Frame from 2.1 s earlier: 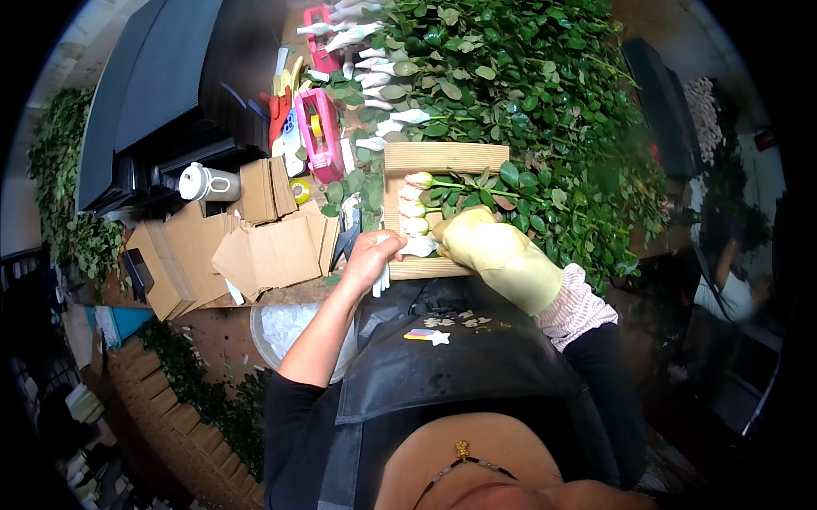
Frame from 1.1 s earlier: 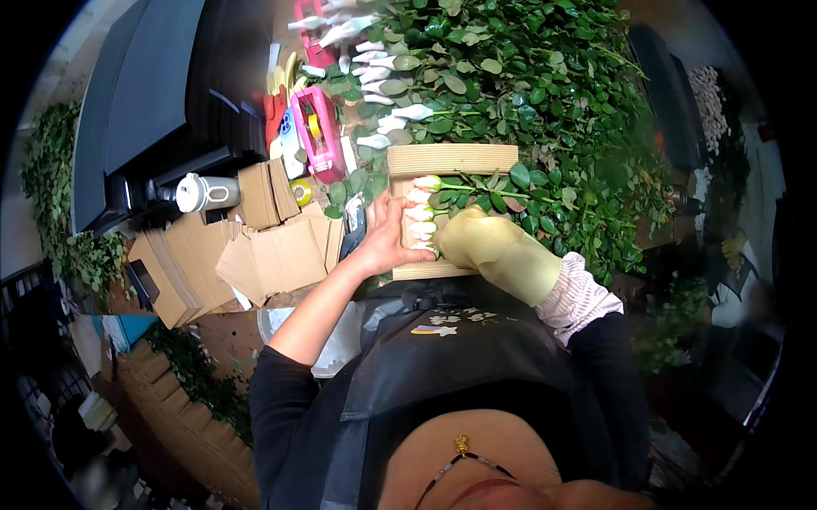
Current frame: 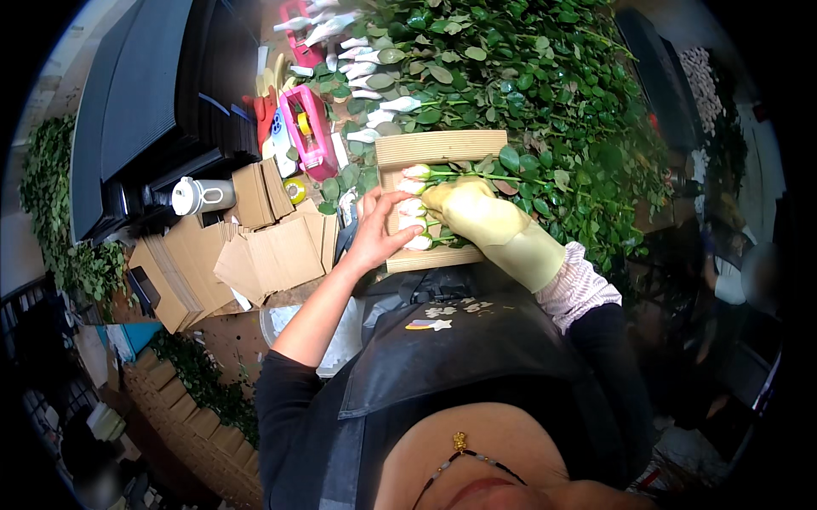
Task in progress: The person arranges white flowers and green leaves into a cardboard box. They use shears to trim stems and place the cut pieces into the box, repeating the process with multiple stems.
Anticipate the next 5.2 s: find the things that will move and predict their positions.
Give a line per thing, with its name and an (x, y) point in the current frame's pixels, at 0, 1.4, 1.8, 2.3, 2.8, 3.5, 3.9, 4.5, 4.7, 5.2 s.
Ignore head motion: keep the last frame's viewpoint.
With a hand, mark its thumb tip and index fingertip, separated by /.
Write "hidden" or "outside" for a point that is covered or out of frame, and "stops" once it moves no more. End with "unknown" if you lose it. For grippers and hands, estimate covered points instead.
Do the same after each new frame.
small cardboard divider sheet: (301, 245) (301, 245) (301, 245) (301, 245) (290, 246) (422, 204) (422, 206) (423, 197) hidden hidden
left hand: (417, 233)/(404, 197) (413, 199)/(397, 186) (411, 199)/(398, 187) (381, 208)/(361, 191) (304, 244)/(275, 240) (391, 198)/(389, 183) (426, 240)/(421, 176) (415, 192)/(412, 170) (418, 196)/(425, 182) (429, 227)/(442, 204)
right hand: (436, 211)/(440, 205) (432, 205)/(434, 199) (447, 191)/(428, 168) (441, 191)/(427, 169) (473, 218)/(467, 187) (444, 201)/(447, 211) (472, 247)/(484, 262) (444, 210)/(440, 192) (441, 197)/(444, 183) (434, 149)/(427, 123)

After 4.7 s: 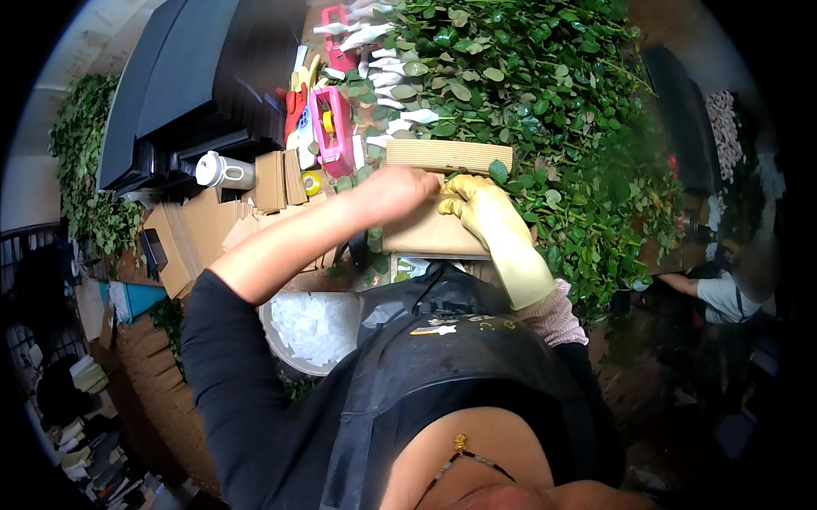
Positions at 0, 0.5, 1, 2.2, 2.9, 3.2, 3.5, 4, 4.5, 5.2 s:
black stapler: (357, 247) (357, 247) hidden (363, 211) (361, 218) (371, 255) (373, 244) (387, 167) (354, 211) (517, 235)
left hand: (423, 203)/(432, 190) (430, 234)/(445, 213) (409, 220)/(395, 213) (365, 240)/(365, 205) (359, 236)/(358, 218) (370, 244)/(370, 233) (367, 228)/(363, 227) (377, 161)/(373, 160) (379, 243)/(361, 211) (446, 244)/(467, 191)
right hand: (445, 206)/(450, 194) (442, 158)/(439, 133) (431, 197)/(443, 202) (452, 218)/(439, 197) (455, 216)/(440, 196) (459, 211)/(443, 192) (461, 209)/(441, 190) (453, 215)/(440, 197) (391, 289)/(401, 206) (511, 278)/(523, 251)

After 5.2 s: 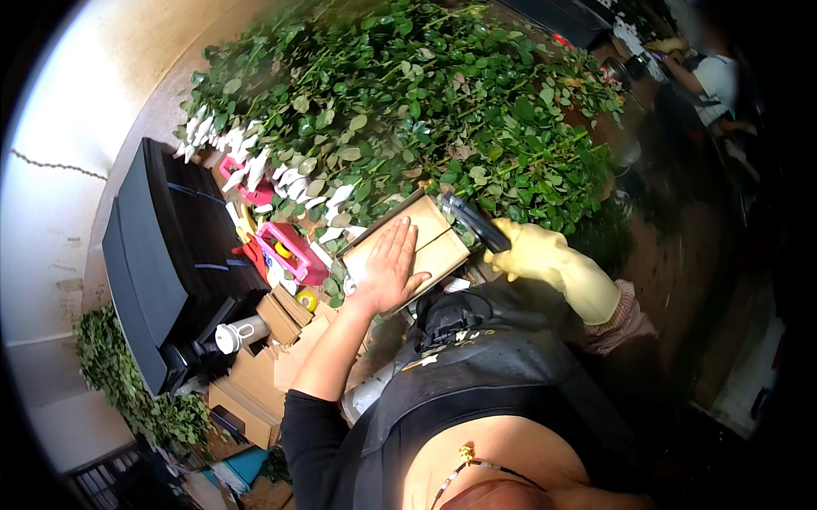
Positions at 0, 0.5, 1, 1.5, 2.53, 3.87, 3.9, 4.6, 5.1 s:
black stapler: (476, 223) (467, 238) (340, 301) (337, 311) (337, 311) (337, 311) (337, 311) hidden hidden
left hand: (428, 275)/(411, 224) (426, 269)/(417, 227) (364, 294)/(338, 278) (341, 285)/(322, 283) (340, 275)/(351, 283) (322, 291)/(335, 292) (321, 282)/(332, 286) (426, 170)/(416, 147) (371, 237)/(356, 218)
right hand: (497, 260)/(493, 231) (486, 258)/(491, 238) (402, 277)/(380, 246) (440, 252)/(442, 246) (447, 272)/(454, 272) (356, 336)/(364, 339) (356, 335)/(365, 336) (497, 228)/(474, 250) (459, 271)/(464, 277)

